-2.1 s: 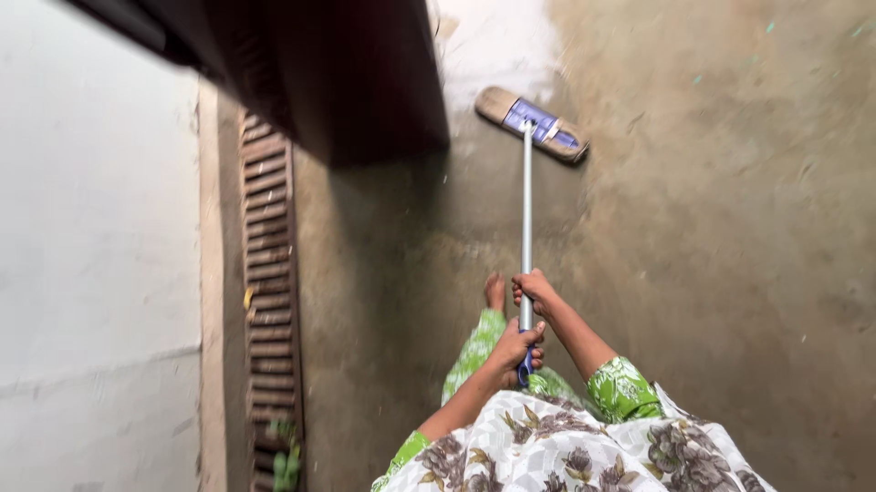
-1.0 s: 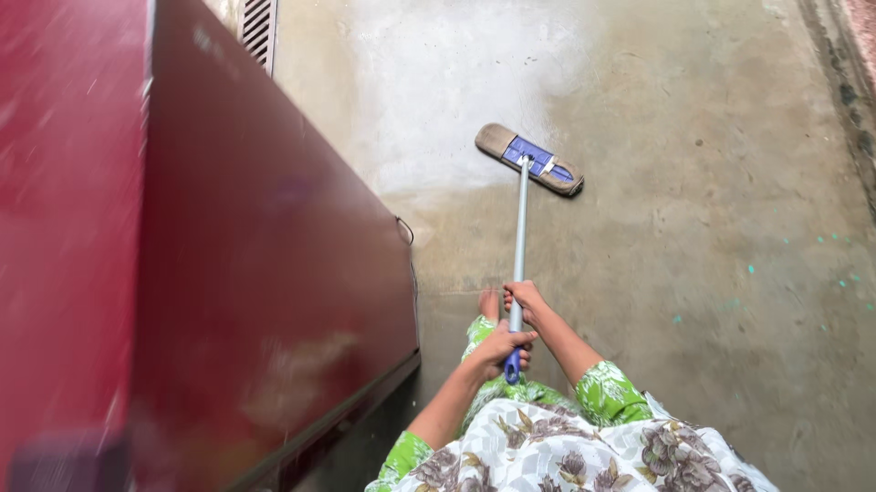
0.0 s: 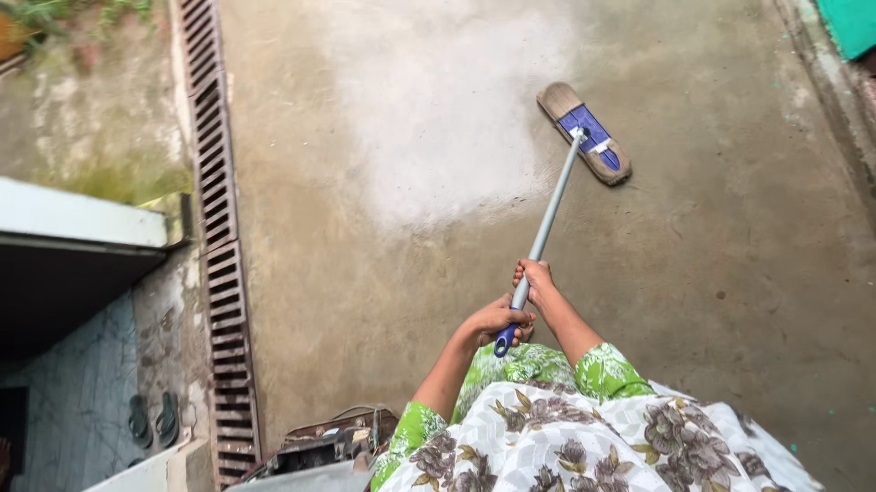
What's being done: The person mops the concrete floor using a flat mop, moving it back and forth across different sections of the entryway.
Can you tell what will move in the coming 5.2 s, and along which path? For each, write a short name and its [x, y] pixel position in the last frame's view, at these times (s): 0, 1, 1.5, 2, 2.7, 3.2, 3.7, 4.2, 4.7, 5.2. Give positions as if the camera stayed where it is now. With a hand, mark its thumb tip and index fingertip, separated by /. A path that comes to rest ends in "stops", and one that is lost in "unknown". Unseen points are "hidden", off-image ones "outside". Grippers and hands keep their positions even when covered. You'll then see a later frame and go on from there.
flat mop with blue head and grey handle: [554, 205] outside outside outside outside outside outside outside outside outside
left hand: [532, 314]/[524, 306] [648, 50]/[633, 48] outside outside outside outside outside outside outside outside/[838, 94]
right hand: [517, 256]/[518, 259] [627, 26]/[631, 27] outside outside outside outside [819, 103]/[836, 105] outside outside [756, 175]/[753, 198]

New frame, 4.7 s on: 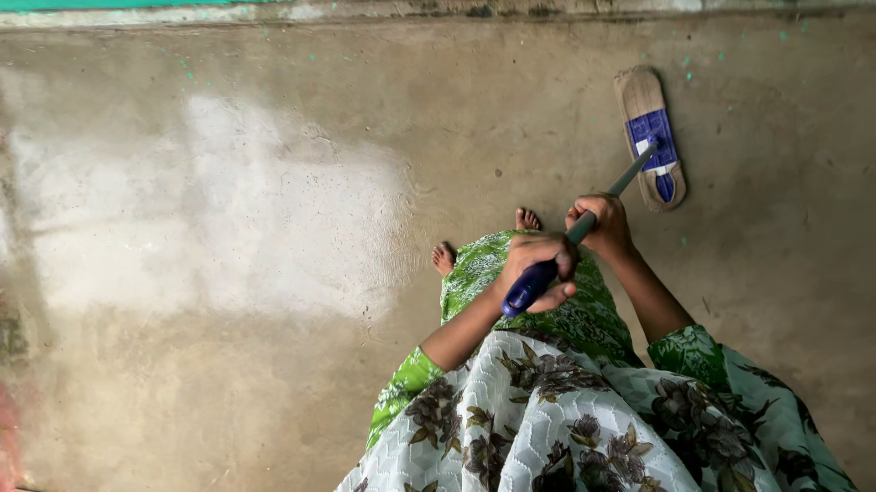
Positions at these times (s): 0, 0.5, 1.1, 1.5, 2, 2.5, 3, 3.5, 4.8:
flat mop with blue head and grey handle: [620, 186] [406, 267] [248, 333] [324, 348] [473, 329] [499, 382] outside outside outside
left hand: [570, 289]/[551, 277] [301, 395]/[306, 394] [278, 476]/[257, 486] [381, 478]/[366, 486] outside/[551, 488] [570, 463]/[554, 454] outside outside outside
right hand: [567, 215]/[586, 219] [381, 298]/[403, 296] [276, 353]/[291, 345] [348, 354]/[362, 350] [499, 320]/[509, 320] [524, 423]/[520, 403] outside/[406, 490] outside [632, 458]/[621, 460]

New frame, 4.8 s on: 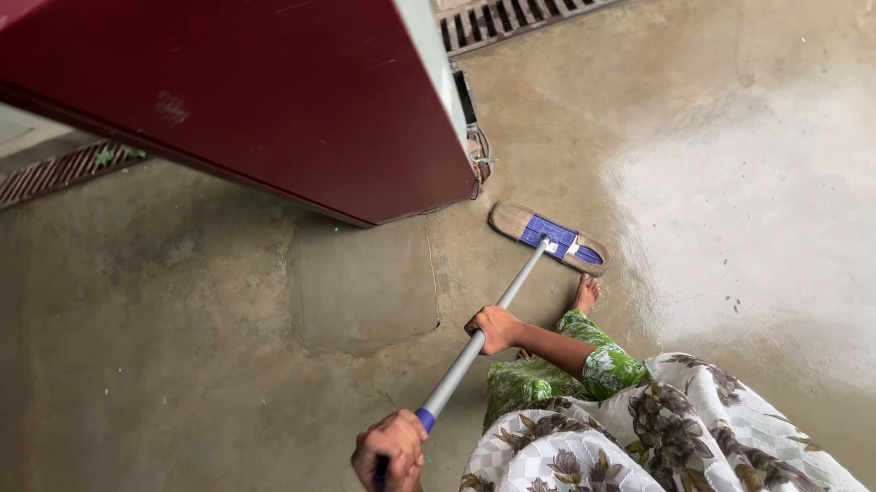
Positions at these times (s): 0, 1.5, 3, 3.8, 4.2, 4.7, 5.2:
flat mop with blue head and grey handle: [513, 288] [639, 240] [475, 395] [618, 351] [530, 424] outside outside
left hand: [404, 470]/[404, 457] [707, 224]/[683, 232] [535, 351]/[521, 348] [681, 334]/[660, 332] [597, 379]/[581, 376] [472, 453]/[465, 454] [419, 483]/[403, 484]
right hand: [478, 345]/[486, 338] [837, 188]/[872, 213] [605, 379]/[618, 360] [797, 391]/[833, 382] [661, 419]/[678, 423] [509, 464]/[518, 468] outside/[490, 491]

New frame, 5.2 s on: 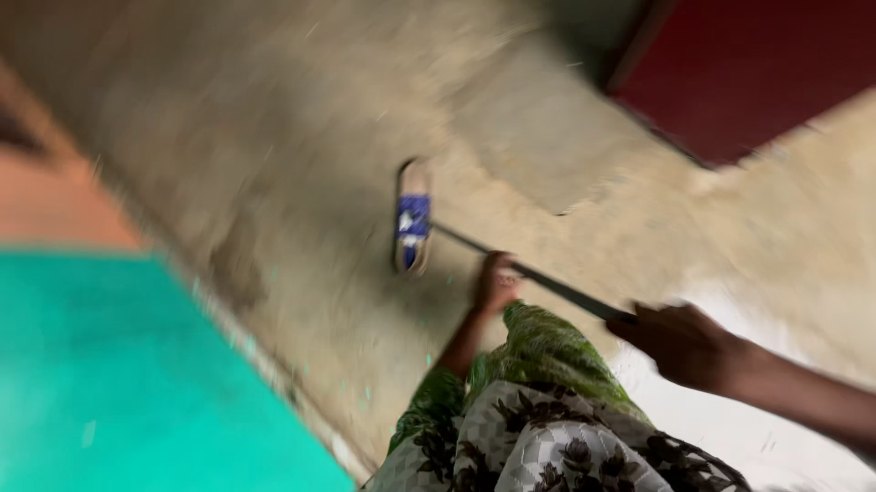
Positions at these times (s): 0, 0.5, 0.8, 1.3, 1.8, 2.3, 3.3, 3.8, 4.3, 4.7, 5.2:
flat mop with blue head and grey handle: [468, 242] [467, 235] [405, 197] [265, 137] [230, 107] [171, 40] outside outside outside outside outside
left hand: [528, 274]/[520, 261] [588, 293]/[570, 294] [497, 241]/[497, 235] [319, 158]/[319, 156] [293, 135]/[294, 143] [220, 53]/[222, 62] outside outside outside outside outside
right hand: [647, 352]/[614, 328] [677, 338]/[660, 318] [573, 274]/[558, 255] [340, 196]/[348, 187] [304, 185]/[310, 185] [234, 97]/[244, 101] outside outside outside outside outside

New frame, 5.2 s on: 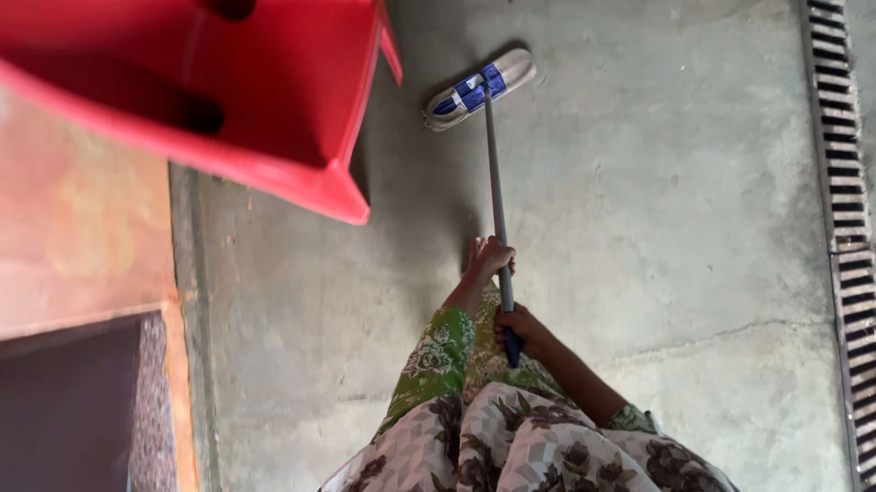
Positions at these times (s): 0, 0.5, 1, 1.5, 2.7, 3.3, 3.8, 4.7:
flat mop with blue head and grey handle: [495, 178] [508, 14] outside outside outside outside outside outside
left hand: [517, 248]/[506, 241] [532, 79]/[527, 94] outside outside outside outside outside outside
right hand: [495, 314]/[499, 311] [512, 132]/[517, 133] outside outside outside outside outside outside

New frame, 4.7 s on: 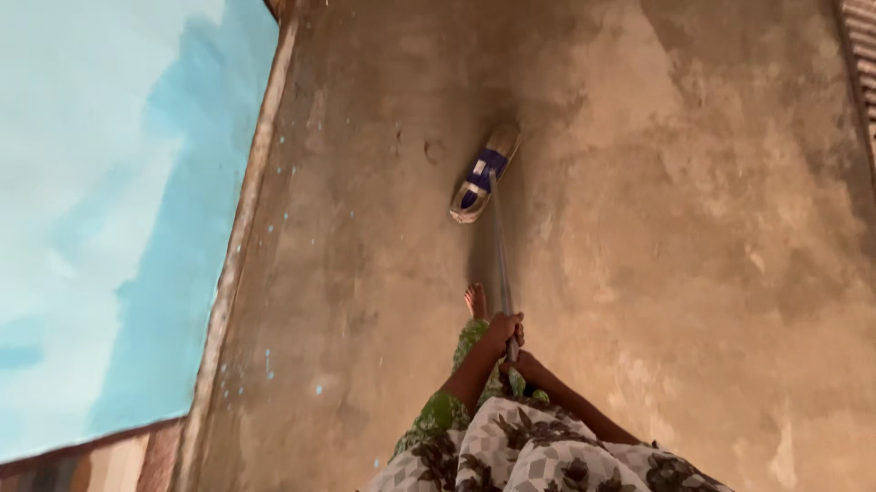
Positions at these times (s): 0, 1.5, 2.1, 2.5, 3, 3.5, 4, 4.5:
flat mop with blue head and grey handle: [500, 249] outside outside outside outside outside outside outside
left hand: [525, 309]/[523, 319] [528, 21]/[526, 27] outside outside [598, 16]/[593, 16] outside outside outside
right hand: [493, 363]/[497, 364] [501, 42]/[508, 52] outside outside [586, 30]/[581, 38] outside outside outside

